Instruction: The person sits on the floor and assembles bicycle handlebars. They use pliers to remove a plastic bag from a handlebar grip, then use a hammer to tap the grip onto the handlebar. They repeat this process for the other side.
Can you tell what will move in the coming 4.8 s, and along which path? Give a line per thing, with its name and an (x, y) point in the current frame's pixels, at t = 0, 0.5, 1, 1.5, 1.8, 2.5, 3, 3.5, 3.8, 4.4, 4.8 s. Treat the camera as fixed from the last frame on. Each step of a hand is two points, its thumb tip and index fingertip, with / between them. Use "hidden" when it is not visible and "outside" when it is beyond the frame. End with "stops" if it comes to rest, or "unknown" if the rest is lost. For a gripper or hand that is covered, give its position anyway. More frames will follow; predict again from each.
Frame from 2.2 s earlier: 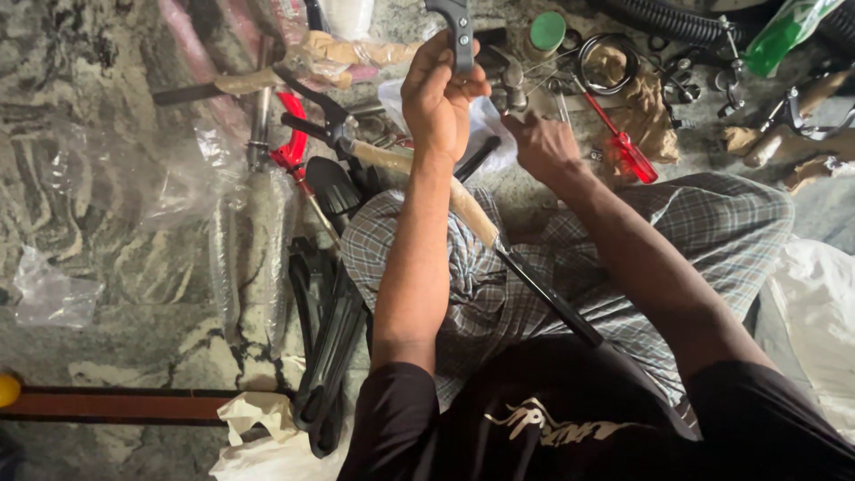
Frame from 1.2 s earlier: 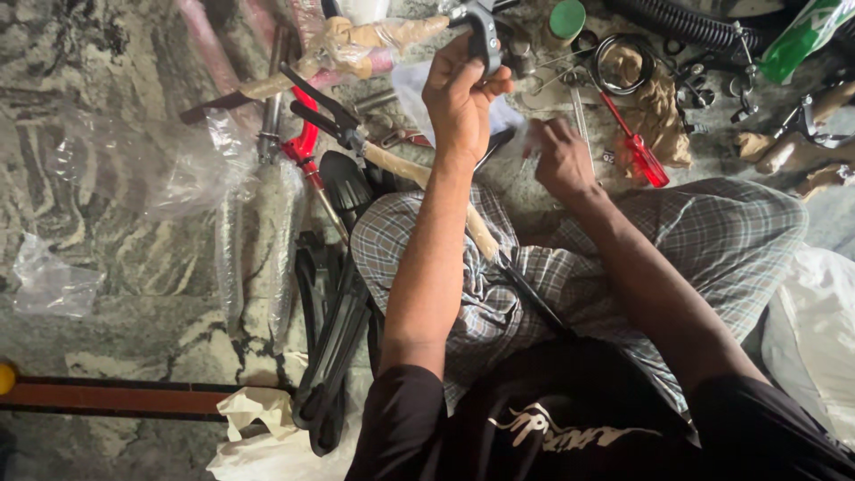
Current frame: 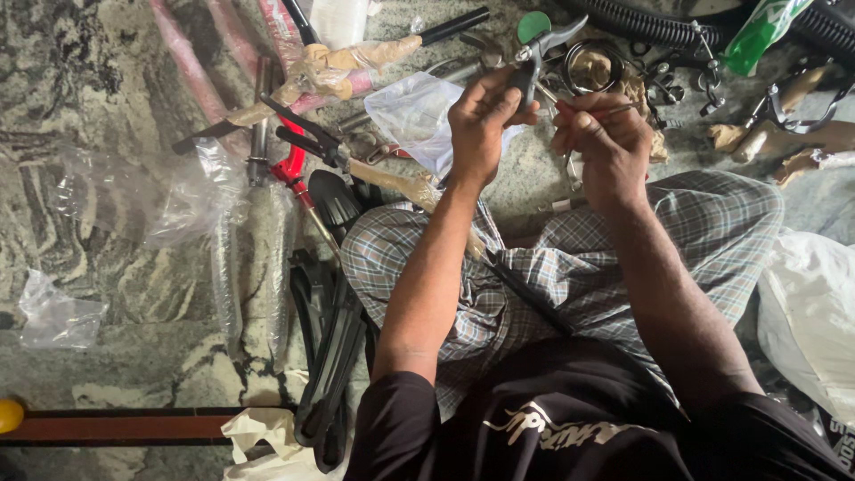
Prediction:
black and grey brake lever: (537, 56) (539, 54) (545, 59) (547, 60) (547, 61) (548, 68) (532, 69) (533, 72) (541, 124) (525, 100) (595, 168)
paper-wrapped black handlebar with brake lever: (430, 198) (430, 198) (430, 198) (430, 198) (430, 198) (430, 198) (430, 198) (430, 198) (430, 198) (430, 198) (449, 206)
red Y-shaped hex wrench: (572, 114) (572, 114) (576, 119) (584, 117) (587, 116) (587, 112) (577, 114) (581, 114) (579, 141) hidden hidden
left hand: (515, 93)/(514, 69) (519, 93)/(518, 69) (523, 96)/(523, 71) (523, 95)/(524, 70) (526, 97)/(525, 72) (529, 97)/(531, 77) (517, 95)/(514, 79) (516, 98)/(512, 84) (539, 118)/(536, 106) (514, 122)/(513, 117) (552, 270)/(543, 235)
right hand: (581, 116)/(577, 103) (581, 115)/(575, 105) (565, 125)/(565, 111) (597, 116)/(593, 105) (603, 113)/(597, 103) (583, 116)/(581, 113) (603, 123)/(589, 132) (583, 165)/(572, 159) (596, 139)/(593, 126) (566, 160)/(568, 152) (588, 162)/(577, 155)

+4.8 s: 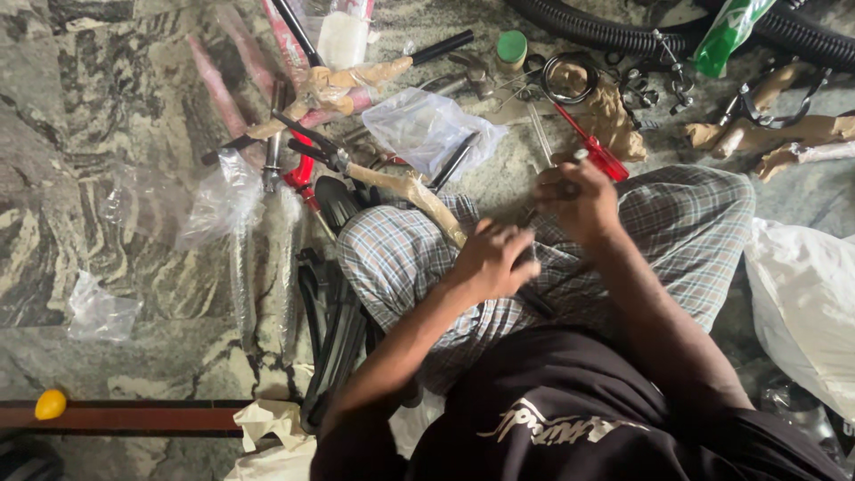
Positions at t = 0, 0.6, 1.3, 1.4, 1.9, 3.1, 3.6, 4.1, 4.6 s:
black and grey brake lever: (572, 171) (687, 123) (700, 128) (702, 121) (665, 116) (649, 164) (627, 104) (609, 75) (594, 80)
paper-wrapped black handlebar with brake lever: (425, 198) (436, 147) (441, 162) (440, 155) (437, 158) (410, 136) (408, 136) (412, 153) (413, 145)
left hand: (535, 268)/(526, 235) (561, 181)/(550, 168) (551, 185)/(544, 178) (555, 177)/(546, 171) (560, 163)/(550, 160) (540, 158)/(533, 125) (538, 160)/(537, 110) (523, 144)/(520, 116) (495, 116)/(466, 129)
right hand: (565, 166)/(555, 160) (652, 150)/(656, 131) (634, 152)/(626, 128) (641, 148)/(626, 129) (615, 143)/(606, 139) (575, 185)/(574, 168) (573, 149)/(575, 133) (552, 137)/(549, 119) (625, 92)/(602, 102)

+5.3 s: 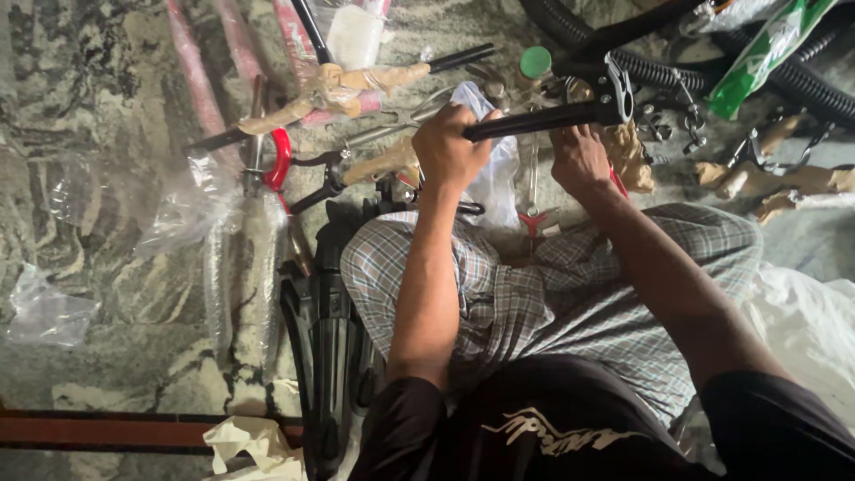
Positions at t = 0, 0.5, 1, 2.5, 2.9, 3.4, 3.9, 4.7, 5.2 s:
black and grey brake lever: (601, 67) (607, 57) (604, 53) (627, 36) (645, 55) (621, 61) (580, 75) (581, 92) (572, 94)
paper-wrapped black handlebar with brake lever: (407, 154) (414, 145) (414, 144) (452, 164) (462, 172) (463, 168) (452, 186) (459, 175) (454, 161)
large flat steel spanner: hidden hidden hidden outside (828, 49) (711, 132) (661, 134) (606, 152) (581, 155)
left hand: (501, 112)/(469, 132) (505, 106)/(473, 123) (508, 107)/(478, 119) (545, 130)/(515, 140) (562, 139)/(531, 147) (558, 151)/(533, 149) (556, 145)/(535, 149) (575, 141)/(551, 148) (556, 141)/(543, 146)
right hand: (562, 149)/(552, 117) (551, 185)/(547, 176) (533, 216)/(524, 186) outside/(841, 121) (837, 91)/(813, 91) (750, 113)/(727, 112) (669, 135)/(668, 130) (629, 159)/(621, 167) (582, 161)/(569, 164)

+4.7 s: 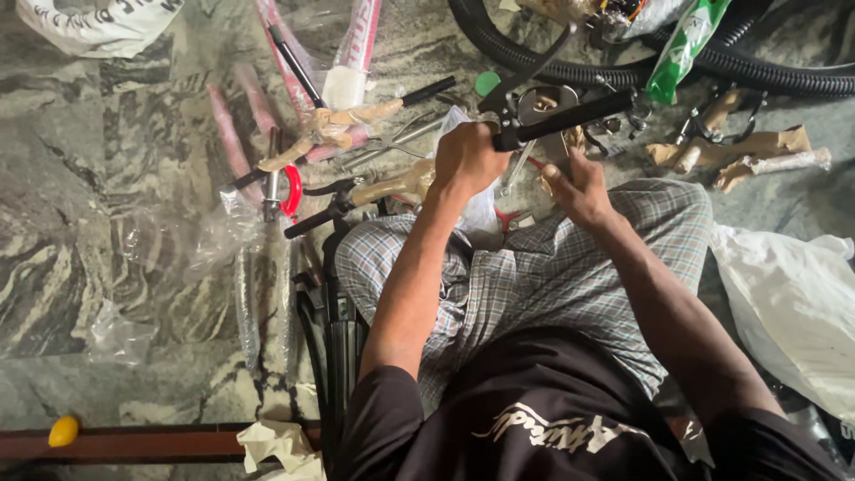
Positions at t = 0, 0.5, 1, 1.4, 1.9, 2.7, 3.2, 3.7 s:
black and grey brake lever: (508, 94) (507, 98) (524, 104) (532, 101) (550, 112) (565, 154) (573, 148) (579, 116)
paper-wrapped black handlebar with brake lever: (421, 176) (420, 168) (426, 167) (432, 171) (450, 175) (463, 162) (467, 133) (492, 59)
large flat steel spanner: (557, 144) (549, 156) (536, 183) stops
left hand: (511, 133)/(496, 144) (502, 139)/(493, 145) (513, 140)/(504, 145) (517, 146)/(510, 148) (525, 151)/(523, 152) (470, 175)/(459, 176) (476, 150)/(465, 151) (492, 68)/(482, 82)
right hand: (568, 143)/(566, 152) (545, 158)/(535, 164) (541, 190)/(541, 181) (540, 123)/(552, 126) (554, 134)/(568, 146) (566, 165)/(561, 179) (566, 160)/(569, 168) (587, 165)/(593, 140)

